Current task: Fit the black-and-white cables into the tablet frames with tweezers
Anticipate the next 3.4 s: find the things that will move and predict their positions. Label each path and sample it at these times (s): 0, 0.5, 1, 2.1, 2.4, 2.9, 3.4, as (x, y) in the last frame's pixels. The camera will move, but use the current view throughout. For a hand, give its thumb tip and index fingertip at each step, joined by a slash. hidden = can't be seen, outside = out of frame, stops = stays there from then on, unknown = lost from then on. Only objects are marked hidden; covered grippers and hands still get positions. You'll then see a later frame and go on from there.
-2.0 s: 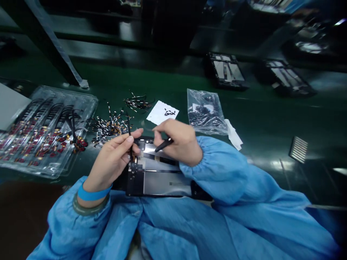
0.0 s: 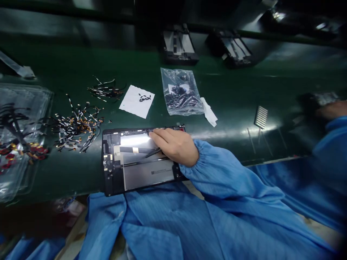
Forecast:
black tweezers: (153, 152) (152, 152) (164, 151) (166, 156) (170, 158) (189, 149) (171, 140)
black-and-white flex cable: (149, 131) (150, 130) (155, 135) (155, 135) (159, 135) (162, 134) (157, 134)
right hand: (156, 138)/(151, 133) (154, 139)/(151, 136) (169, 142)/(160, 137) (167, 142)/(159, 136) (179, 143)/(168, 136) (183, 140)/(181, 132) (168, 138)/(169, 141)

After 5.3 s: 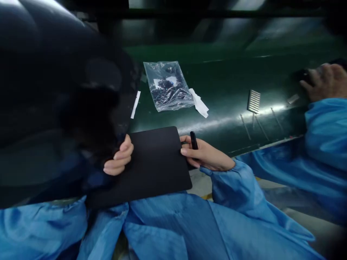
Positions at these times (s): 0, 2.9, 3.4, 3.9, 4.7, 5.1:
black tweezers: (194, 143) (194, 103) (191, 103) (194, 104) (200, 107) (200, 107)
right hand: (178, 151)/(179, 147) (181, 104)/(181, 101) (177, 103)/(176, 102) (179, 104)/(178, 105) (186, 105)/(186, 104) (186, 105)/(186, 105)

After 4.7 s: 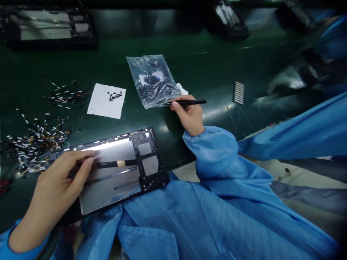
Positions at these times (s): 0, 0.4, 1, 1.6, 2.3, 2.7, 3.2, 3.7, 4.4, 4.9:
black tweezers: (186, 103) (186, 103) (107, 135) (103, 141) stops
black tablet frame with silver panel: (111, 173) (111, 173) (121, 172) stops
left hand: (91, 161)/(93, 156) (90, 162)/(93, 157) (106, 166)/(101, 165) (105, 170)/(101, 171) (96, 172)/(98, 175) (94, 171)/(98, 174) (97, 173)/(100, 172) (96, 172)/(97, 175) (97, 173)/(99, 172) (94, 172)/(99, 174)
right hand: (172, 102)/(173, 101) (172, 102)/(173, 102) (86, 146)/(100, 144) (89, 146)/(99, 147) stops

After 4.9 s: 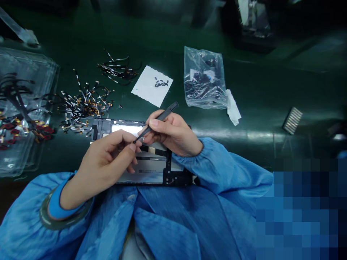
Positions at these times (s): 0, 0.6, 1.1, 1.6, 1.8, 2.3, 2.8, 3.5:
black tweezers: (157, 121) (175, 108) (178, 106) (176, 107) (177, 106) (196, 108) (117, 156) (124, 162)
black-and-white flex cable: hidden hidden hidden (23, 109) (18, 107) outside (112, 130) (121, 125)
left hand: (138, 146)/(140, 150) (108, 131)/(104, 135) (65, 127)/(59, 119) (39, 118)/(20, 110) (31, 117)/(18, 111) (11, 108)/(14, 119) (117, 140)/(117, 147) (122, 141)/(123, 151)
right hand: (148, 121)/(146, 126) (153, 113)/(157, 114) (156, 109)/(159, 112) (152, 110)/(158, 112) (153, 109)/(159, 112) (169, 112)/(161, 115) (117, 135)/(115, 132) (124, 140)/(121, 135)

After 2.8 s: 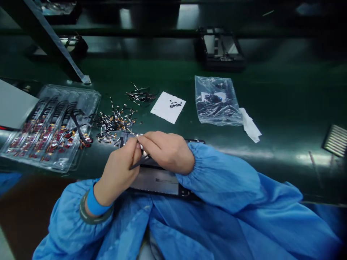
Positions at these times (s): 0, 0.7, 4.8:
black tweezers: (141, 160) (146, 166) (165, 154)
black-and-white flex cable: (138, 140) (145, 137) (161, 138)
left hand: (141, 148)/(140, 154) (145, 149)/(145, 157) (109, 146)/(106, 131)
right hand: (143, 143)/(140, 142) (148, 147)/(144, 144) (170, 140)/(165, 138)

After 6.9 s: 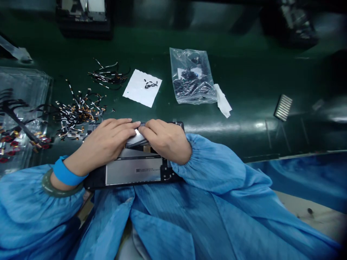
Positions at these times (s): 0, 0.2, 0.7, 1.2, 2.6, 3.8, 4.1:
black tweezers: (138, 144) (139, 144) (148, 137) (143, 143) (154, 149) (158, 149) (160, 149)
black-and-white flex cable: (139, 126) (138, 126) (137, 125) (136, 126) (145, 131) stops
left hand: (126, 139)/(136, 136) (125, 136)/(137, 130) (123, 134)/(132, 130) (123, 135)/(133, 131) (125, 137)/(140, 131) (124, 137)/(141, 133) (124, 138)/(144, 134)
right hand: (145, 131)/(142, 131) (145, 131)/(142, 131) (147, 126)/(143, 125) (143, 133)/(141, 130) (159, 138)/(149, 135) (162, 136)/(154, 132) (161, 135)/(153, 134)

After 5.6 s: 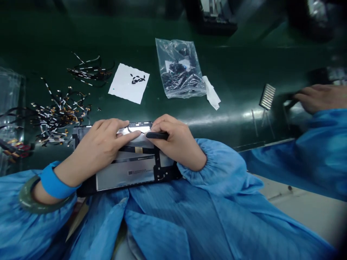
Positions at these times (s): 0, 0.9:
black tweezers: (157, 135) (177, 128)
left hand: (119, 138)/(137, 132) (122, 132)/(125, 116)
right hand: (150, 135)/(153, 138) (172, 127)/(169, 116)

